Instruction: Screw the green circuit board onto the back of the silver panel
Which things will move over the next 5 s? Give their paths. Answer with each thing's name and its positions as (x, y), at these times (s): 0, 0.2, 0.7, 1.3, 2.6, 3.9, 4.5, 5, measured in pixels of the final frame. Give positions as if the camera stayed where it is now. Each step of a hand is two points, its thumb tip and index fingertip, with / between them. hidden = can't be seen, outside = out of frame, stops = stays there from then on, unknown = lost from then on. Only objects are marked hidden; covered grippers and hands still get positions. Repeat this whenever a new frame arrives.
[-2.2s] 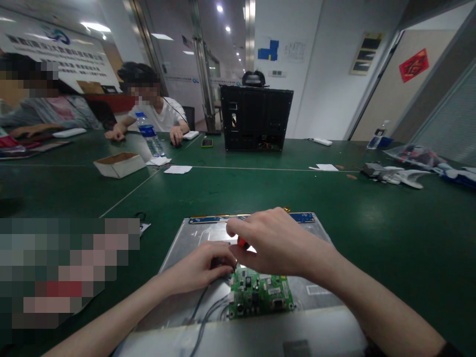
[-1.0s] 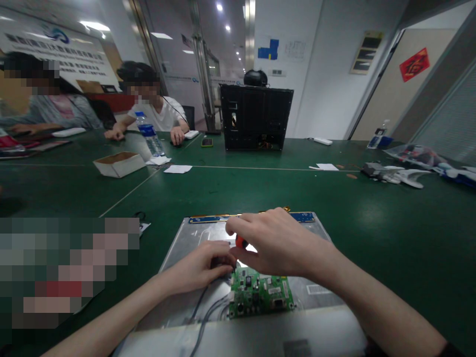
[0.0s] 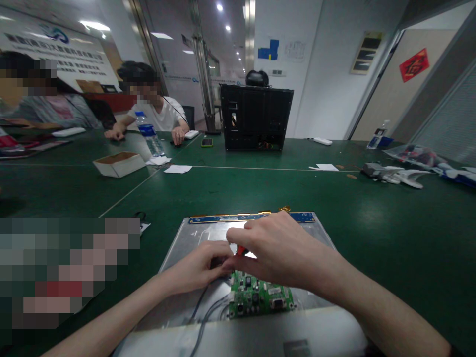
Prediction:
right hand: (161, 266)/(172, 253) (168, 254)/(171, 249) (165, 253)/(172, 248) (167, 252)/(170, 246) (161, 258)/(169, 248) (164, 259)/(165, 245) (163, 253)/(170, 247) (164, 249)/(171, 244)

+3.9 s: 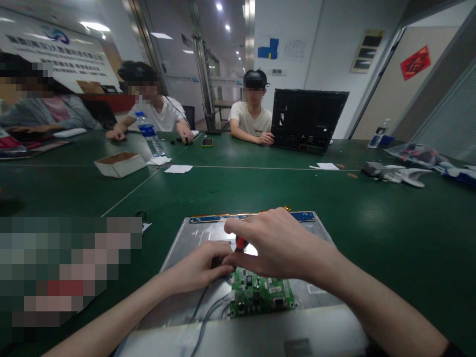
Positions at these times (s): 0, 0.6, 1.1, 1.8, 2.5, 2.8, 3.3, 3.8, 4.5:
right hand: (165, 258)/(166, 244) (164, 253)/(171, 247) (164, 249)/(171, 244) (173, 251)/(169, 240) (162, 255)/(171, 246) (168, 256)/(168, 245) (163, 258)/(168, 241) (167, 250)/(170, 240) (165, 254)/(170, 243)

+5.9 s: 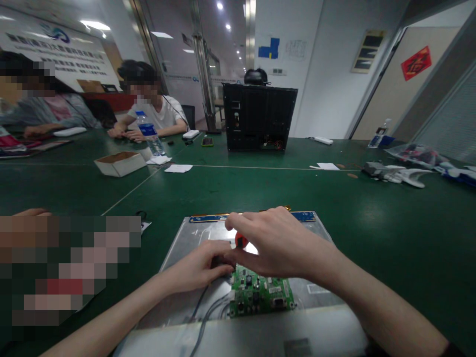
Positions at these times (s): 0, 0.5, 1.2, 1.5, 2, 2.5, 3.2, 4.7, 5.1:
right hand: (163, 254)/(167, 242) (163, 254)/(165, 242) (162, 248)/(169, 238) (163, 254)/(163, 237) (163, 252)/(166, 240) (169, 245)/(163, 239) (170, 246)/(167, 240) (168, 247)/(162, 236) (165, 248)/(163, 236)

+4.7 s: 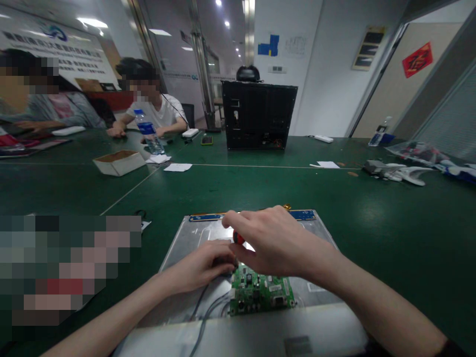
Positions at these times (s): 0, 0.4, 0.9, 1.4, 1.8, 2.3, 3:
right hand: (168, 246)/(162, 235) (164, 247)/(162, 235) (169, 251)/(162, 237) (168, 246)/(163, 237) (166, 246)/(165, 237) (163, 247)/(169, 240) (171, 239)/(172, 231)

